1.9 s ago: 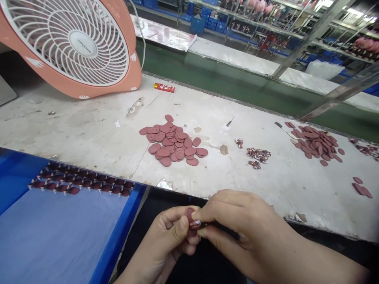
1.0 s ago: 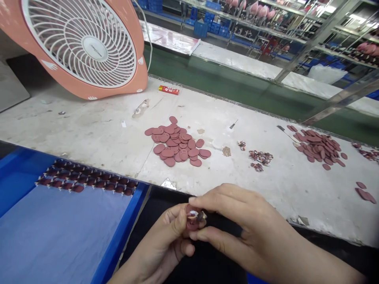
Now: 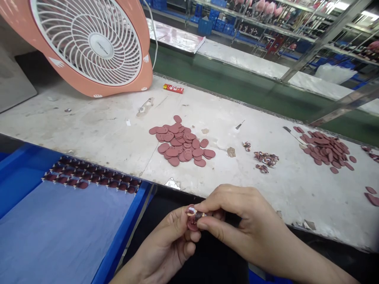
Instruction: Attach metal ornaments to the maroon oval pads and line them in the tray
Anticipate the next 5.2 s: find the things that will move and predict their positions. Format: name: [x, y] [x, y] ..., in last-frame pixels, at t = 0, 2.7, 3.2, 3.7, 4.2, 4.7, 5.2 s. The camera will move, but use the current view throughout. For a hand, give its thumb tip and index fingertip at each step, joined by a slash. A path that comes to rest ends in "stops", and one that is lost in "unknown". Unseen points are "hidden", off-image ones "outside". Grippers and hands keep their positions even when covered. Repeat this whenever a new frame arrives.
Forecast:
maroon oval pad: [193, 219] [87, 191] [87, 190] [87, 190] [88, 189] [89, 187] hidden
small metal ornament: [195, 214] [78, 191] [78, 187] [79, 188] [80, 188] hidden hidden
left hand: [191, 213]/[194, 217] [79, 191]/[72, 193] [79, 189]/[71, 193] [88, 188]/[80, 189] [89, 188]/[82, 189] [80, 177]/[75, 178] unknown

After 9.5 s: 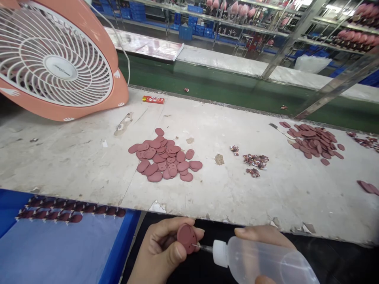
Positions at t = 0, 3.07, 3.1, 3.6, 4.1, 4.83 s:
maroon oval pad: [187, 238] hidden hidden outside [193, 282] [192, 267]
small metal ornament: hidden [260, 172] [258, 191] outside [204, 277] [202, 273]

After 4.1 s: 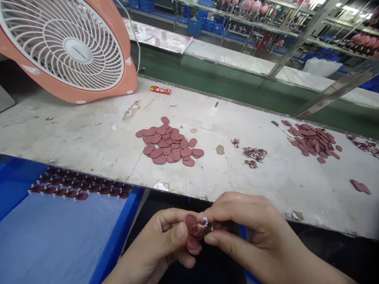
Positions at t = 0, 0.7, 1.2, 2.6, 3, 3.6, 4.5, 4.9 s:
maroon oval pad: [192, 232] [192, 225] [191, 225] hidden [186, 215] [188, 215] [178, 216] [172, 216]
small metal ornament: [202, 226] [200, 226] [200, 224] hidden [197, 231] [196, 219] [182, 214] [176, 213]
left hand: [196, 223]/[202, 226] [194, 215]/[202, 227] [192, 218]/[200, 230] unknown
right hand: [207, 235]/[190, 224] [205, 239]/[195, 235] [208, 235]/[197, 235] unknown

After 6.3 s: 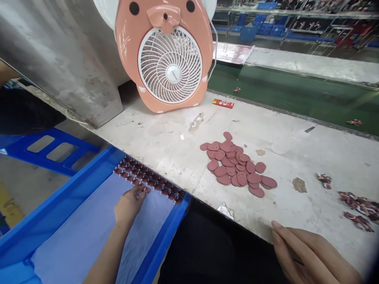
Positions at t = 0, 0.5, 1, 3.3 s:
left hand: [146, 191]/[141, 191] [147, 190]/[142, 190] [147, 185]/[142, 184] [156, 169]/[151, 159]
right hand: [276, 234]/[276, 227] [273, 235]/[275, 225] [275, 235]/[273, 226] [322, 180]/[349, 161]

